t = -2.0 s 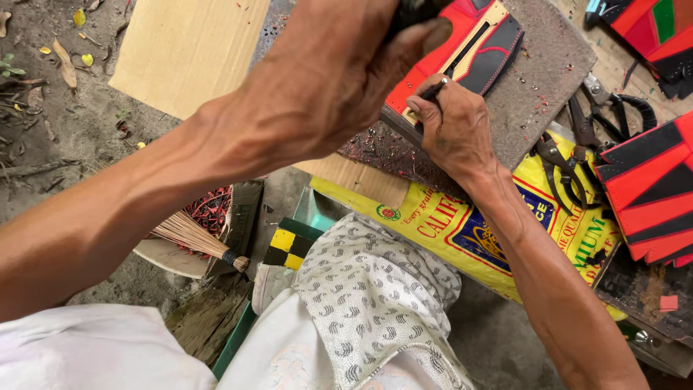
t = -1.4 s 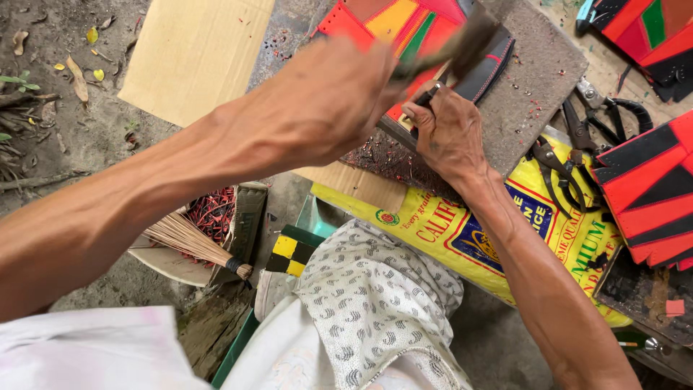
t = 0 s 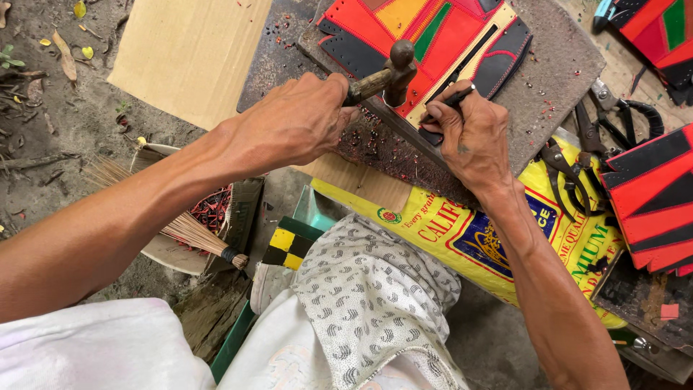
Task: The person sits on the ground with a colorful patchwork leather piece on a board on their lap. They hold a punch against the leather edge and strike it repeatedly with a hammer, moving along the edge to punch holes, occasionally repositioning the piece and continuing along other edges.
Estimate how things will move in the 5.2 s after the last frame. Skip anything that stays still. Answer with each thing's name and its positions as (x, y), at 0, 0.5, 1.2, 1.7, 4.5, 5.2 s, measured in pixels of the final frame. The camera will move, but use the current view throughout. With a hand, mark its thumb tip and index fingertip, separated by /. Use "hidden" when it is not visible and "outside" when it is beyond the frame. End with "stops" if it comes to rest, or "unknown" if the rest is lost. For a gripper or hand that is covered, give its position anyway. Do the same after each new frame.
ball-peen hammer: (366, 87) (439, 37) (497, 16) outside hidden (385, 14)
metal hole punch: (452, 101) (454, 96) (452, 94) (457, 34) (407, 70) (413, 70)
left hand: (358, 106)/(330, 104) (425, 70)/(384, 64) (476, 39)/(476, 15) (362, 6)/(328, 10) unknown
right hand: (440, 95)/(443, 103) (433, 98)/(441, 105) (429, 101)/(442, 107) (431, 45)/(445, 53) (396, 74)/(398, 76) (397, 79)/(403, 70)

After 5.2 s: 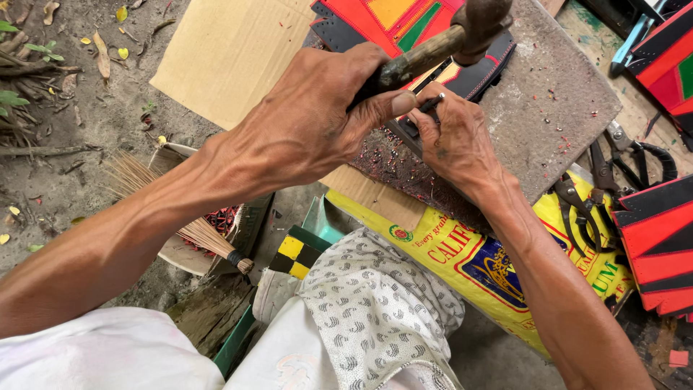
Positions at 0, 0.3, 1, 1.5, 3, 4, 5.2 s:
ball-peen hammer: (412, 65) (401, 88) (410, 92) (431, 42) (370, 105) (372, 104) (412, 107)
metal hole punch: (429, 105) (423, 106) (421, 106) (418, 106) (446, 112) (436, 119) (430, 119)
left hand: (403, 103)/(366, 93) (406, 110)/(371, 94) (408, 115)/(369, 98) (427, 76)/(401, 60) (356, 130)/(328, 127) (357, 131)/(330, 124) (397, 135)/(364, 124)
right hand: (414, 112)/(420, 105) (411, 112)/(416, 104) (409, 114)/(415, 103) (405, 115)/(412, 109) (430, 112)/(434, 118) (419, 122)/(427, 123) (416, 120)/(423, 111)

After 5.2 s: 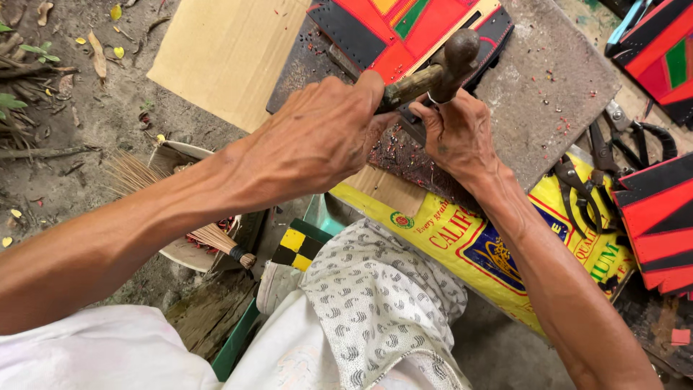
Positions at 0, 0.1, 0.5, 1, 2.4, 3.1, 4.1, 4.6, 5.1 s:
ball-peen hammer: (409, 88) (407, 87) (424, 63) (442, 34) (374, 72) (349, 98) (277, 21) (388, 78) (383, 44)
metal hole punch: (429, 104) (426, 102) (428, 101) (431, 100) (427, 101) (456, 85) (571, 116) (539, 153) (531, 206)
patchwork leather piece with cream zipper strip: (414, 24) (414, 24) (414, 24) (414, 24) (414, 24) (414, 24) (447, 38) (468, 138) (477, 122)
left hand: (393, 117)/(359, 108) (391, 120)/(357, 109) (407, 98)/(371, 87) (418, 82)/(389, 60) (363, 104)/(333, 102) (337, 128)/(314, 121) (310, 5)/(301, 20) (391, 88)/(384, 70) (435, 72)/(429, 43)
right hand: (414, 106)/(421, 96) (415, 107)/(423, 98) (413, 107)/(420, 100) (415, 107)/(425, 105) (412, 107)/(422, 104) (445, 83)/(436, 93) (548, 94)/(569, 80) (529, 135)/(528, 138) (508, 192)/(527, 181)

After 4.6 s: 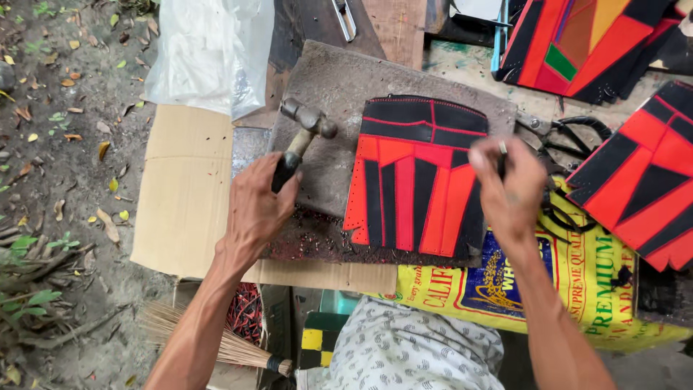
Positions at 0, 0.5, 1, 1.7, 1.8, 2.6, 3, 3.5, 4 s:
ball-peen hammer: (290, 159) (244, 141) stops
metal hole punch: (502, 160) (523, 227) (566, 207) outside outside outside (616, 155) hidden hidden
patchwork leather piece with cream zipper strip: (417, 175) (416, 154) (452, 132) outside outside outside outside stops
patchwork leather piece with white zipper strip: (579, 38) (579, 38) (579, 38) (579, 38) (579, 38) (579, 38) (579, 38) outside outside
left hand: (304, 165)/(289, 149) (326, 137)/(313, 108) (400, 112)/(398, 73) (650, 104)/(645, 47) (631, 135)/(625, 82) (654, 186)/(664, 136) (539, 74)/(522, 81) (554, 38)/(562, 16) (537, 51)/(542, 29)
right hand: (480, 146)/(482, 149) (488, 221)/(504, 199) (544, 196)/(530, 185) outside outside outside (587, 141)/(599, 145) outside outside

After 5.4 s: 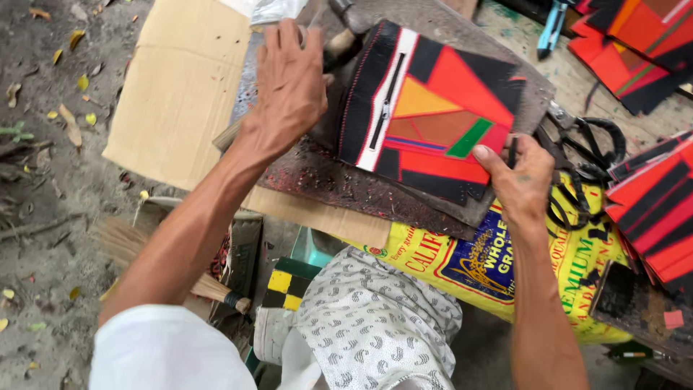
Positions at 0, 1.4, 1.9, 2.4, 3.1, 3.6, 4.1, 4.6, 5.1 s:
ball-peen hammer: (325, 56) (291, 74) (283, 48) (295, 62) (311, 118) (326, 111) (290, 64) (285, 64) (192, 42)
metal hole punch: (511, 155) (458, 127) (422, 120) (474, 93) (547, 56) (400, 119) (403, 116) (367, 77) (344, 83)
patchwork leather piece with white zipper strip: (431, 114) (395, 107) (375, 77) (402, 87) (399, 94) (402, 92) (403, 87) (408, 80) (384, 86)
left hand: (326, 69)/(312, 31) (318, 103)/(296, 85) (314, 96)/(295, 77) (316, 106)/(300, 109) (334, 143)/(328, 139) (341, 144)/(334, 139) (321, 104)/(288, 95) (313, 100)/(285, 94) (253, 57)/(223, 62)
right hand: (475, 149)/(489, 136) (476, 105)/(453, 114) (398, 125)/(410, 117) (522, 69)/(523, 62) (520, 51)/(523, 60) (416, 104)/(389, 112) (381, 113)/(390, 110) (354, 68)/(358, 74) (323, 82)/(333, 90)

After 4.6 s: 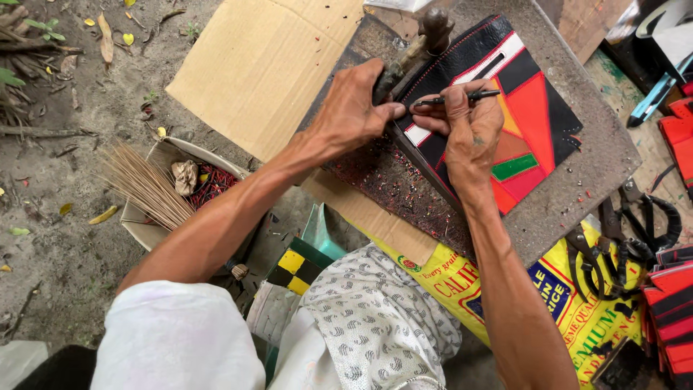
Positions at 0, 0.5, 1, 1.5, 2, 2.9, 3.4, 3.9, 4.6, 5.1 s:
ball-peen hammer: (398, 65) (364, 31) (386, 55) (420, 65) (417, 57) (433, 26) (418, 43) (406, 58) (408, 53) (443, 65)
metal hole punch: (460, 99) (438, 97) (433, 97) (431, 90) (427, 86) (421, 88) (420, 88) (427, 95) stops
left hand: (398, 103)/(372, 89) (384, 53)/(347, 47) (390, 85)/(357, 80) (420, 89)/(378, 82) (406, 85)/(371, 81) (424, 66)/(404, 50) (398, 71)/(410, 22) (388, 88)/(346, 77) (391, 88)/(353, 73) (432, 90)/(393, 68)
right hand: (453, 86)/(451, 92) (420, 91)/(423, 101) (411, 91)/(421, 101) (411, 90)/(412, 95) (414, 90)/(414, 96) (401, 87)/(407, 95) (399, 84)/(403, 85) (402, 84)/(418, 90) (406, 96)/(414, 103) (405, 94)/(410, 101)

